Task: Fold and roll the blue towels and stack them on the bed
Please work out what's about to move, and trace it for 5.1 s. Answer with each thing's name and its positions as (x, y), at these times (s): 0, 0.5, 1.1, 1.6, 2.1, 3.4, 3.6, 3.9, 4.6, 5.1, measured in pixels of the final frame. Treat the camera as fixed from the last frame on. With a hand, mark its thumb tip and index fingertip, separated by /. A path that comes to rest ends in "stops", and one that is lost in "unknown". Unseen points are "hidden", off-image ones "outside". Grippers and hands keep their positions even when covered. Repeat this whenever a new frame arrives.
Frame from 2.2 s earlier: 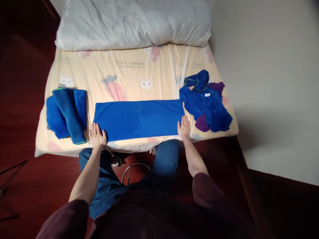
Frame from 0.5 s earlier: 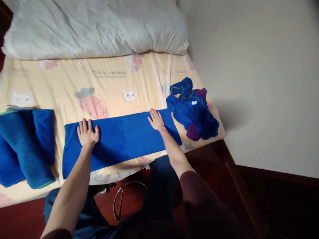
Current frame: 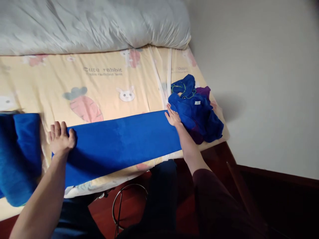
left hand: (74, 129)/(64, 121) (69, 130)/(61, 123) (70, 139)/(64, 130) (64, 152)/(58, 142) (60, 168)/(53, 158) (60, 238)/(57, 219) (60, 238)/(56, 220) (59, 238)/(57, 220) (70, 209)/(78, 197) (119, 122)/(123, 119)

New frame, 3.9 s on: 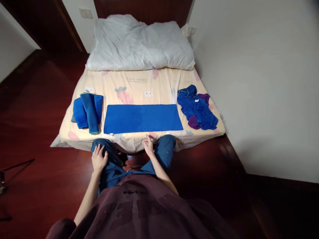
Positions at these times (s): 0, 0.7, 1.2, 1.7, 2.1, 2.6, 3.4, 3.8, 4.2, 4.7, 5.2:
blue towel: (143, 118) (143, 118) (142, 118) (143, 118) (142, 118) (142, 118) (140, 110) (141, 86) (134, 89) (137, 123) (136, 112)
left hand: (106, 151)/(105, 145) (115, 136)/(117, 134) (143, 105)/(144, 105) (144, 105)/(144, 104) (143, 103)/(144, 102) (143, 103)/(144, 103) (135, 79)/(135, 80) (109, 51)/(106, 47) (93, 54)/(87, 46) (99, 116)/(101, 107) (111, 89)/(107, 84)
right hand: (144, 140)/(146, 134) (145, 131)/(145, 131) (145, 131)/(145, 134) (146, 129)/(144, 133) (145, 129)/(144, 134) (144, 130)/(144, 135) (162, 118)/(163, 118) (177, 77)/(181, 74) (173, 67)/(179, 63) (176, 114)/(177, 108) (161, 91)/(166, 89)

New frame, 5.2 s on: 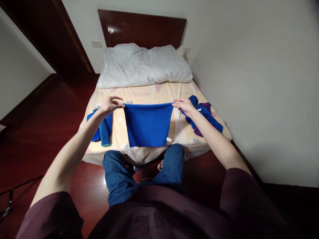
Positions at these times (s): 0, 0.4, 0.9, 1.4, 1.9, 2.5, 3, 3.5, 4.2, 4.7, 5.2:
blue towel: (148, 124) (146, 99) (144, 127) (144, 129) (144, 130) (144, 132) (145, 134) (145, 132) (145, 130) stops
left hand: (128, 105)/(123, 101) (121, 101)/(117, 94) (130, 143)/(127, 139) (129, 144)/(128, 145) (129, 147)/(128, 148) (131, 122)/(129, 127) (130, 116)/(130, 118) (130, 114)/(130, 116) (131, 113)/(130, 116) stops
right hand: (169, 104)/(173, 102) (169, 100)/(172, 97) (158, 139)/(161, 139) (159, 141)/(161, 140) (163, 143)/(163, 143) (154, 121)/(159, 125) (154, 113)/(156, 117) (154, 112)/(155, 115) unknown

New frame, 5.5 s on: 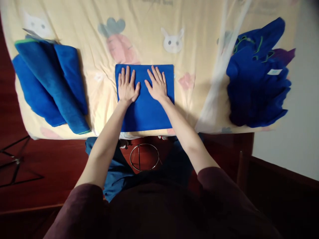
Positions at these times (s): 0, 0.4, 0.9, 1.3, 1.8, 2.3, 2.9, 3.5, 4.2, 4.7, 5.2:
left hand: (143, 81)/(138, 74) (135, 72)/(129, 72) (149, 94)/(146, 84) (134, 90)/(130, 79) (144, 107)/(141, 97) (143, 113)/(138, 101) (146, 131)/(147, 118) (119, 145)/(117, 131) (119, 135)/(117, 132) (121, 127)/(117, 121) unknown
right hand: (144, 78)/(145, 67) (158, 69)/(162, 58) (145, 90)/(146, 77) (164, 86)/(166, 76) (143, 106)/(143, 95) (147, 110)/(150, 98) (147, 125)/(142, 114) (172, 135)/(168, 124) (175, 128)/(173, 123) (169, 122)/(169, 120) (167, 135)/(165, 125)

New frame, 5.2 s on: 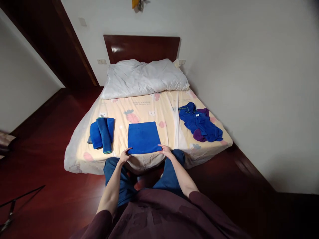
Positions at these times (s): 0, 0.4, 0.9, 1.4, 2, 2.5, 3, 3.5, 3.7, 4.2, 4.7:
right hand: (159, 151)/(156, 146) (159, 150)/(157, 144) (159, 149)/(154, 147) (161, 149)/(157, 147) (159, 143)/(159, 145) (158, 142)/(158, 144) (157, 142)/(158, 145) (154, 154)/(153, 146) (154, 153)/(151, 146) (157, 150)/(154, 145) (156, 147)/(152, 145)

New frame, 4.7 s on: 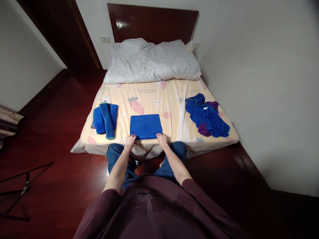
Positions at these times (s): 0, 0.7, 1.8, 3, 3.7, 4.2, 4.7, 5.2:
blue towel: (146, 127) (146, 130) (145, 132) (145, 131) (145, 130) (145, 134) stops
left hand: (134, 138)/(137, 137) (130, 144)/(134, 140) (130, 139)/(130, 139) (135, 145)/(137, 137) (132, 140)/(136, 136) (130, 144)/(135, 140) (130, 140)/(132, 137) (130, 136)/(130, 137)

